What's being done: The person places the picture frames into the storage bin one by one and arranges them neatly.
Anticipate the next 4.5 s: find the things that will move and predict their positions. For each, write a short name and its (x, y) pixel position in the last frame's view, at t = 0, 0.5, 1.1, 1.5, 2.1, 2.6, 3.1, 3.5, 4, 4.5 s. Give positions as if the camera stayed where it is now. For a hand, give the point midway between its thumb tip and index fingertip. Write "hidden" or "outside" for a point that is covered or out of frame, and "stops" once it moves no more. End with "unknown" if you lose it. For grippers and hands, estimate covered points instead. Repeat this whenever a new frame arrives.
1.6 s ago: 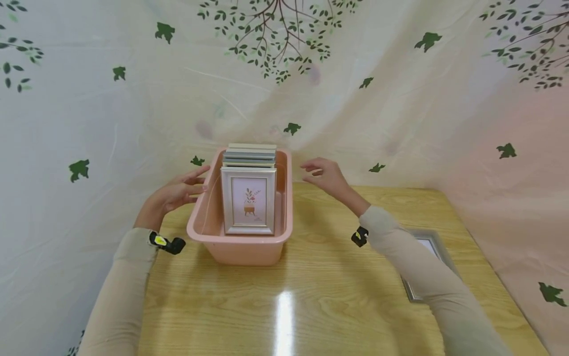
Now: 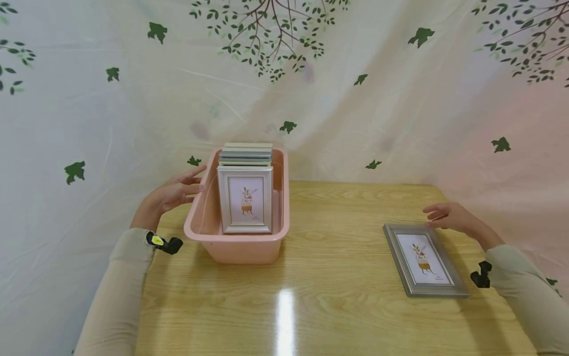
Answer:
right hand: (424, 218) (427, 226) (426, 229) (425, 231) (420, 231) (420, 230) (419, 230) (421, 228) (417, 232) (416, 231)

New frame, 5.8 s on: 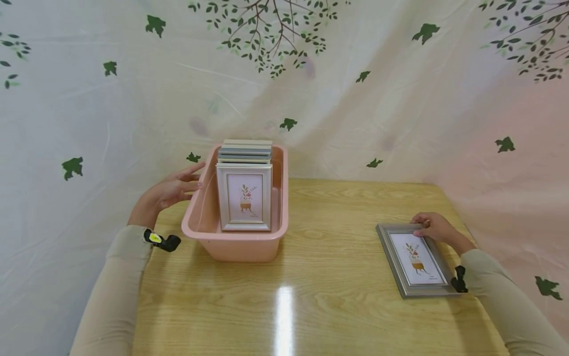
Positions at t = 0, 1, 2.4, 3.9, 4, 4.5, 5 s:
grey picture frame with flower print: (416, 258) (415, 251) (408, 236) (381, 213) (380, 212) (374, 211) (368, 206)
right hand: (413, 229) (416, 219) (423, 201) (409, 184) (408, 184) (403, 181) (397, 177)

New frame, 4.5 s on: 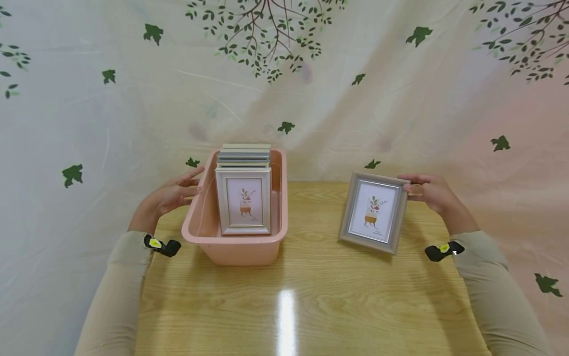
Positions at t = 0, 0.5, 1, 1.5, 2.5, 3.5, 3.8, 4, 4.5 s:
grey picture frame with flower print: (373, 212) (366, 207) (357, 203) (349, 196) (332, 169) (285, 155) (275, 156) (269, 156) (259, 162)
right hand: (400, 181) (394, 177) (385, 171) (377, 163) (370, 136) (325, 120) (315, 121) (309, 123) (298, 129)

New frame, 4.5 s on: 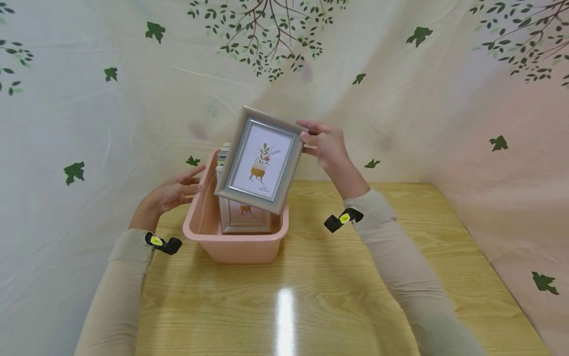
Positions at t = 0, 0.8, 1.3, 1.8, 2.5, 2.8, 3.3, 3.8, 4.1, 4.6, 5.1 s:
grey picture frame with flower print: (260, 160) (256, 172) (254, 179) (253, 184) (252, 191) (253, 194) (252, 199) (252, 203) (252, 204) (251, 208) (248, 210)
right hand: (299, 128) (290, 139) (285, 146) (282, 153) (278, 162) (277, 167) (276, 172) (275, 174) (274, 176) (272, 182) (268, 184)

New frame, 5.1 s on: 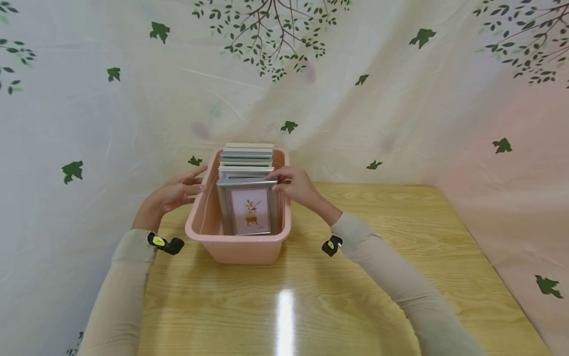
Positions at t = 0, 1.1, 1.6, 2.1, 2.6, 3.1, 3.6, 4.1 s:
right hand: (270, 184) (272, 185) (270, 181) (267, 180) (266, 181) (267, 185) (269, 183) (282, 171)

